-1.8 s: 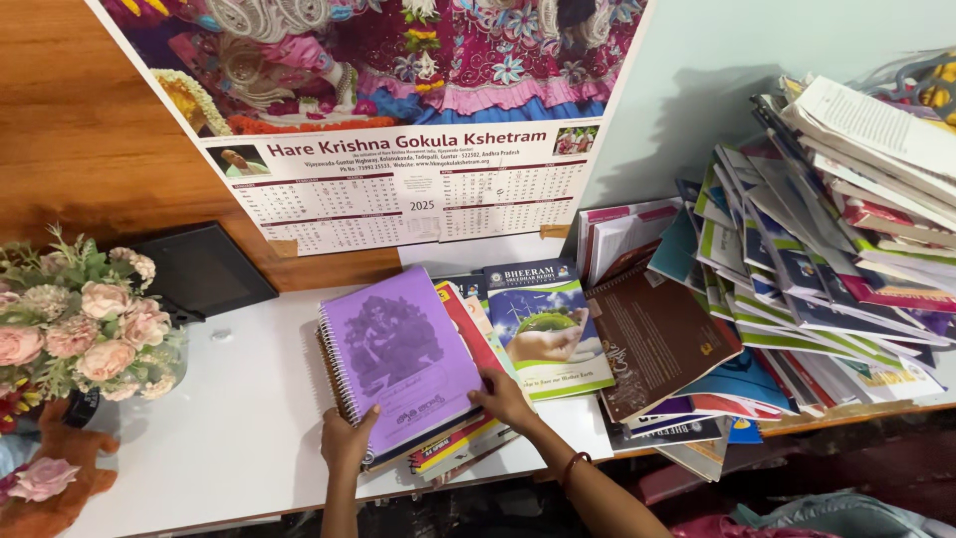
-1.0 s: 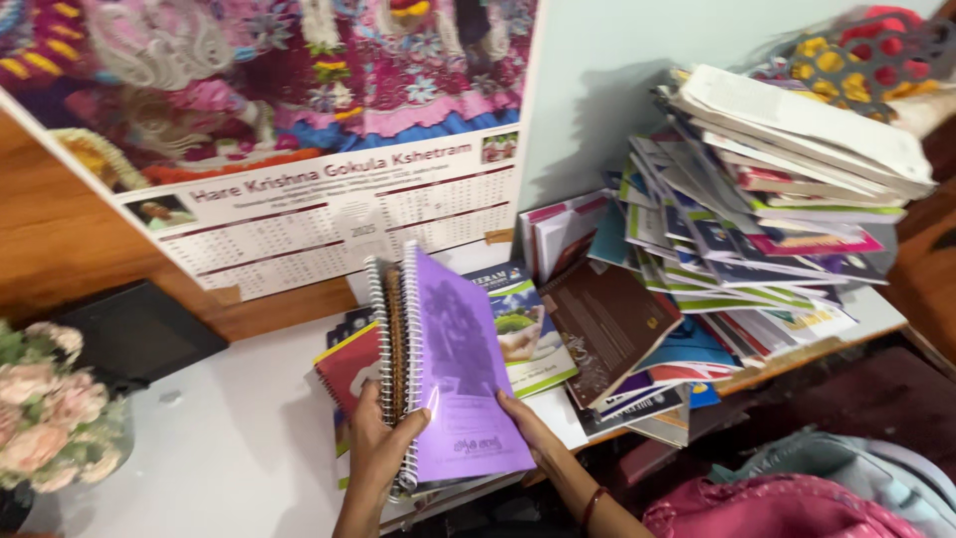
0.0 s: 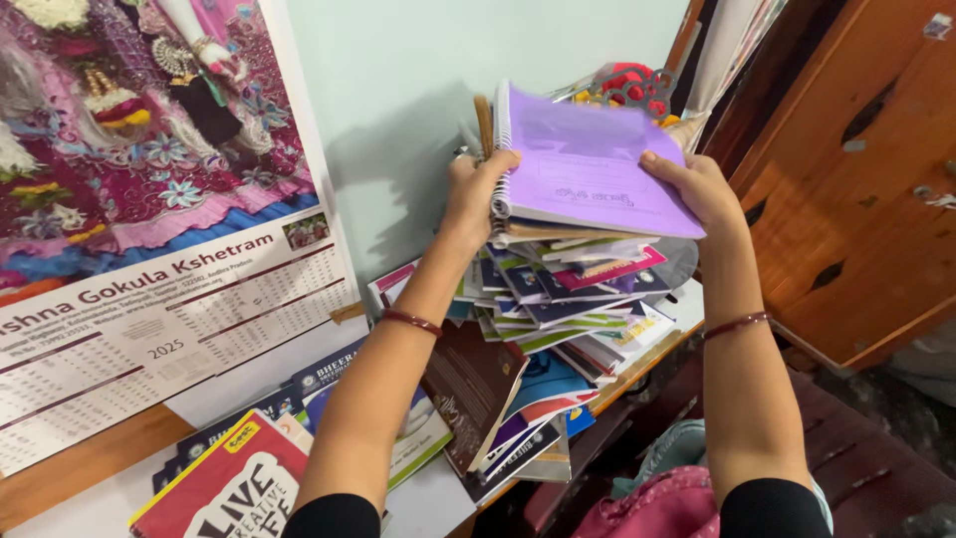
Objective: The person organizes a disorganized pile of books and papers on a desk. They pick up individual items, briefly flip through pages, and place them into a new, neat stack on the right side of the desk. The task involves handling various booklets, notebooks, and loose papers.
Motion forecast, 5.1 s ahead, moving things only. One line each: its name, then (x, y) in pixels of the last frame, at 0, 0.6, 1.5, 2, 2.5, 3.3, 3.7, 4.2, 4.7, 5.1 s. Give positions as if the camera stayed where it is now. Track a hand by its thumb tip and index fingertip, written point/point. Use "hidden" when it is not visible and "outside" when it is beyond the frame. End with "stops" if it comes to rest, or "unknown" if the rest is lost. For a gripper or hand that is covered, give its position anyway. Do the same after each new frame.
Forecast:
bunch of notebooks with red 'Live a Creative Life' cover: (236, 490) (236, 490) outside (257, 534) outside (434, 199) (577, 157) (562, 155) stops
left hand: (514, 157)/(516, 161) (523, 148)/(518, 142) (343, 489)/(308, 479) outside outside (354, 252)/(360, 226) (510, 122)/(505, 154) (464, 172)/(468, 163) (294, 444)/(301, 429) outside
right hand: (647, 155)/(641, 168) (653, 148)/(649, 175) (389, 438)/(390, 422) (346, 525)/(381, 512) outside/(389, 532) (600, 296)/(605, 254) (686, 166)/(676, 163) (656, 166)/(680, 140) (547, 319)/(551, 302) outside

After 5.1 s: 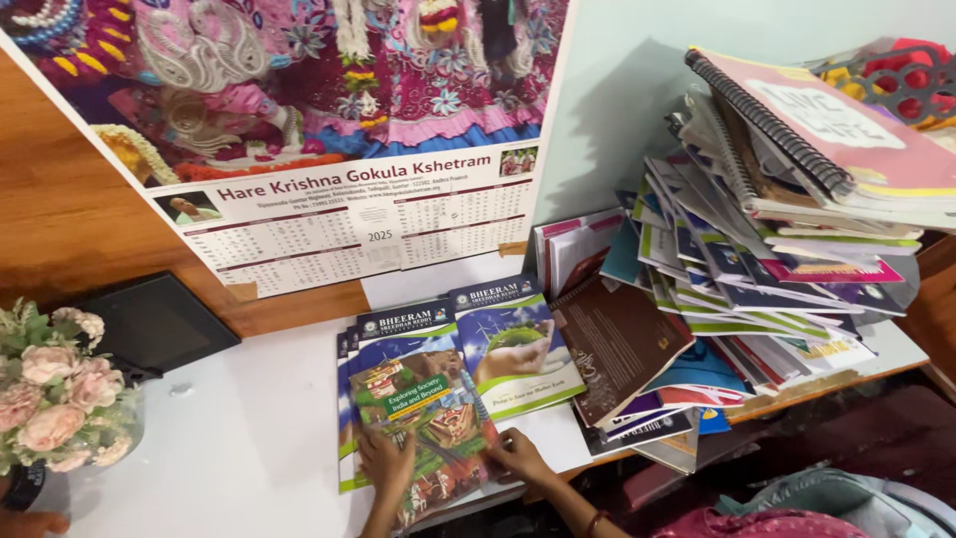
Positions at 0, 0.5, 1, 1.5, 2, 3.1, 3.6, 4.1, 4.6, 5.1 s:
'Exploring Society' textbook: (423, 426) (406, 402) (458, 380) (611, 392) (757, 297) (868, 129) stops
blue and green Bheeram notebook: (406, 332) (406, 332) (406, 332) (406, 332) (406, 332) (406, 332) (406, 332) (412, 378) (409, 385) (378, 358)
blue and green Bheeram notebook: (515, 350) (515, 350) (515, 350) (515, 350) (515, 350) (515, 350) (515, 350) (512, 343) (502, 349) (494, 353)
left hand: (414, 420)/(367, 416) (373, 399)/(363, 398) (429, 391)/(418, 379) (546, 400)/(549, 406) (641, 342)/(628, 291) (467, 345)/(465, 332) (390, 381)/(386, 377) (392, 401)/(343, 404) (381, 401)/(357, 404) (336, 384)/(324, 381)
right hand: (484, 445)/(493, 445) (455, 434)/(459, 431) (510, 425)/(518, 391) (667, 478)/(681, 440) (842, 455)/(841, 426) outside outside (538, 344)/(546, 323) (517, 389)/(541, 340) (511, 396)/(542, 345)

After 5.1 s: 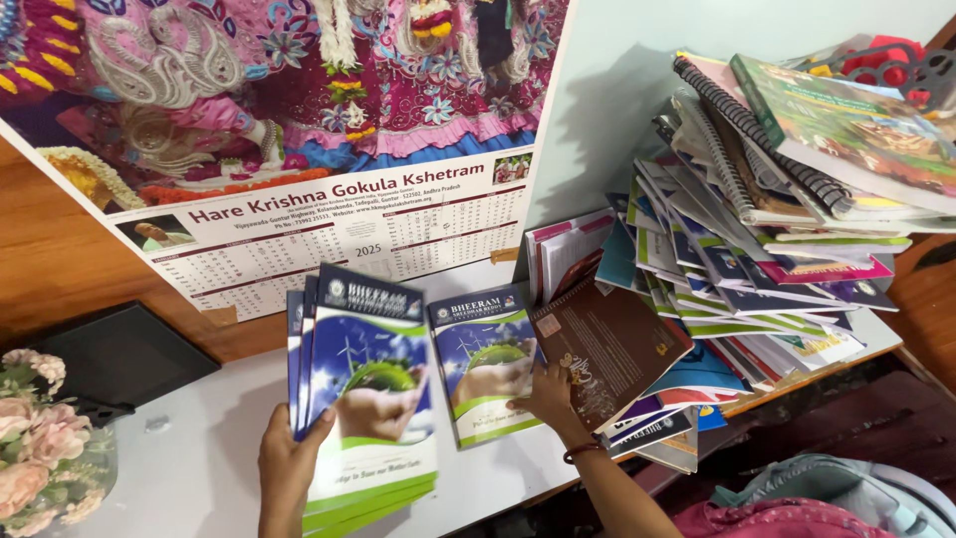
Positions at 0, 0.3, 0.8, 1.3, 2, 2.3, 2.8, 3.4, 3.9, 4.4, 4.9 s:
blue and green Bheeram notebook: (373, 381) (460, 363) (470, 384) (468, 406) (515, 361) (640, 284) outside (943, 88) outside outside (554, 336)
blue and green Bheeram notebook: (490, 365) (536, 397) hidden hidden hidden hidden hidden hidden hidden hidden hidden
left hand: (332, 413)/(319, 411) (414, 382)/(403, 359) (432, 387)/(413, 389) (439, 409)/(437, 409) (465, 393)/(456, 369) (548, 324)/(517, 276) (868, 10)/(825, 74) (864, 12)/(791, 46) (794, 55)/(781, 64) (750, 67)/(762, 71) (486, 363)/(477, 341)
right hand: (511, 408)/(538, 353) (517, 408)/(533, 372) (517, 416)/(521, 393) (515, 404)/(520, 429) (554, 416)/(581, 364) (714, 363)/(767, 296) outside outside outside outside (625, 348)/(625, 305)

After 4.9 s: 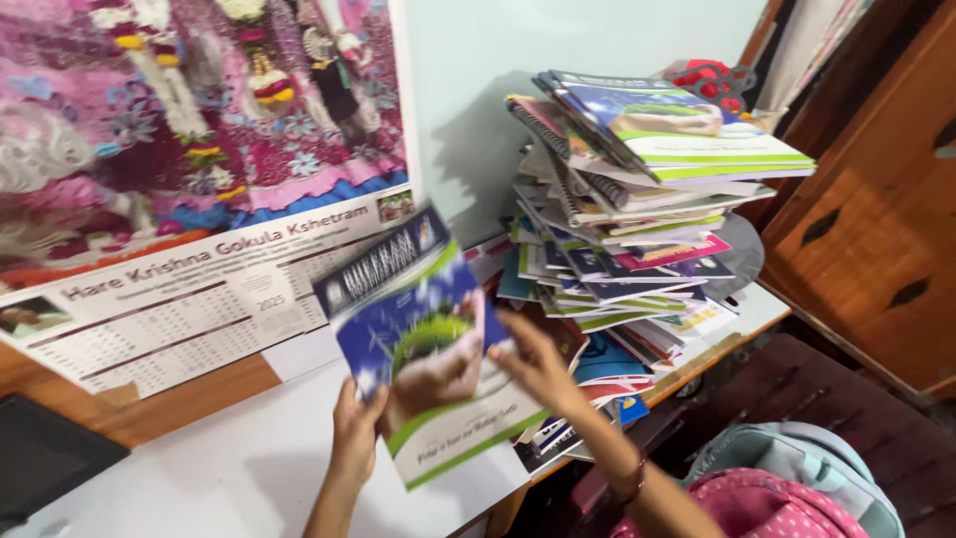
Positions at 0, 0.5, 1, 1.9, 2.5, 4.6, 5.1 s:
blue and green Bheeram notebook: (430, 351) (392, 430) (402, 402) (404, 382) (404, 382) hidden hidden
blue and green Bheeram notebook: (665, 123) (665, 123) (665, 123) (670, 131) (666, 212) (403, 380) (403, 380)
blue and green Bheeram notebook: hidden hidden hidden hidden (773, 142) (773, 142) (680, 130)
left hand: (382, 388)/(375, 369) (363, 441)/(349, 435) (415, 463)/(380, 421) (542, 232)/(531, 202) (589, 221)/(580, 195) (473, 278)/(451, 255) (641, 114)/(618, 154)
right hand: (491, 351)/(490, 313) (451, 446)/(457, 410) (432, 474)/(439, 438) (663, 191)/(691, 137) (669, 324)/(674, 298) (653, 287)/(645, 297) (827, 119)/(778, 149)

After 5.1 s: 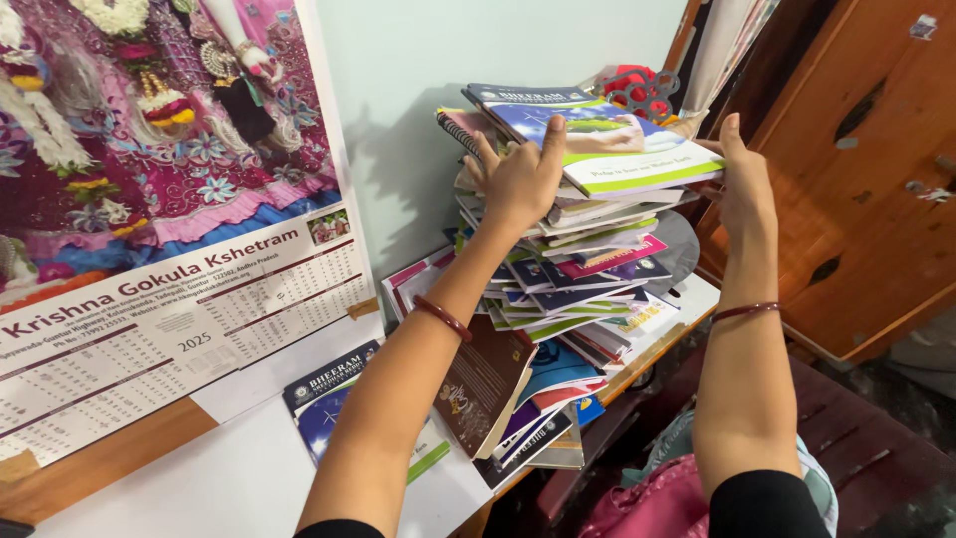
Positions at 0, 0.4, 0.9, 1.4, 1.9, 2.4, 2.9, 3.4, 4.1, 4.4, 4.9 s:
blue and green Bheeram notebook: (597, 140) (608, 139) (640, 164) (483, 247) (319, 482) (338, 452) (342, 440) (337, 436) stops
blue and green Bheeram notebook: hidden hidden hidden (585, 133) (585, 133) (585, 133) (585, 133) (585, 133) (585, 133) (581, 135) (655, 121)
left hand: (559, 126)/(544, 164) (571, 124)/(548, 167) (558, 160)/(511, 126) (410, 323)/(364, 248) (261, 494)/(244, 475) (307, 466)/(290, 454) (335, 460)/(306, 451) (330, 449)/(313, 448) (481, 250)/(448, 205) (601, 218)/(563, 169) (607, 208)/(563, 164)
right hand: (732, 119)/(693, 149) (717, 126)/(694, 144) (733, 226)/(725, 214) (591, 318)/(597, 279) (427, 461)/(427, 438) (413, 445)/(414, 426) (383, 452)/(401, 409) (381, 453)/(399, 404) (684, 189)/(696, 186) (683, 148)/(688, 167) (766, 147)/(785, 146)

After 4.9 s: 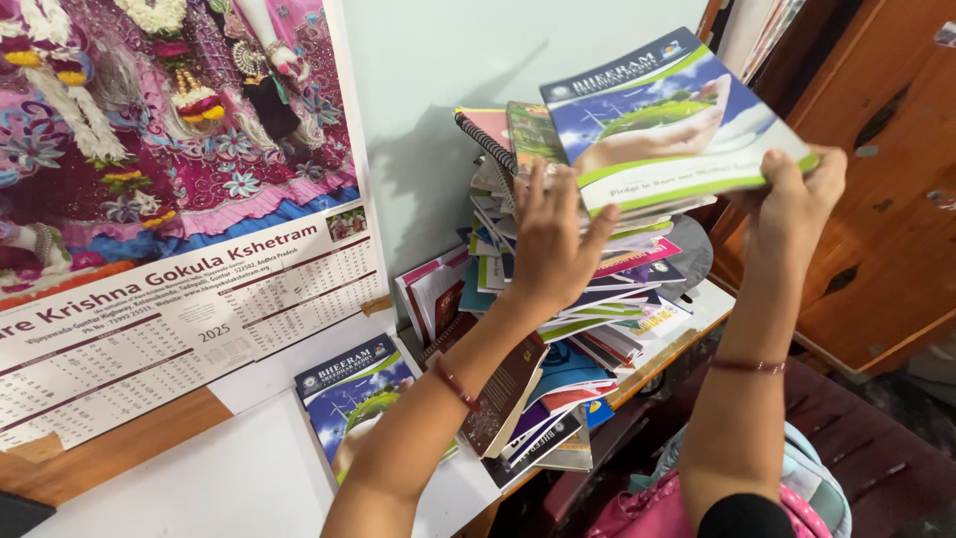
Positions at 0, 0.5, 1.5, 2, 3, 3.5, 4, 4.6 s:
'Exploring Society' textbook: (533, 134) (533, 134) (533, 134) (533, 134) (618, 159) (596, 193) (380, 353) (234, 535)
blue and green Bheeram notebook: (665, 127) (446, 262) (366, 420) (370, 410) stops
left hand: (615, 208)/(574, 166) (390, 345)/(342, 290) (346, 460)/(318, 455) (425, 295)/(400, 267) (538, 172)/(526, 174) (499, 293)/(487, 251) (336, 427)/(317, 396) outside
right hand: (773, 153)/(791, 153) (564, 338)/(584, 298) (421, 441)/(427, 413) (576, 297)/(587, 278) (696, 201)/(696, 201) (648, 306)/(649, 257) (477, 413)/(475, 361) (315, 537)/(313, 507)

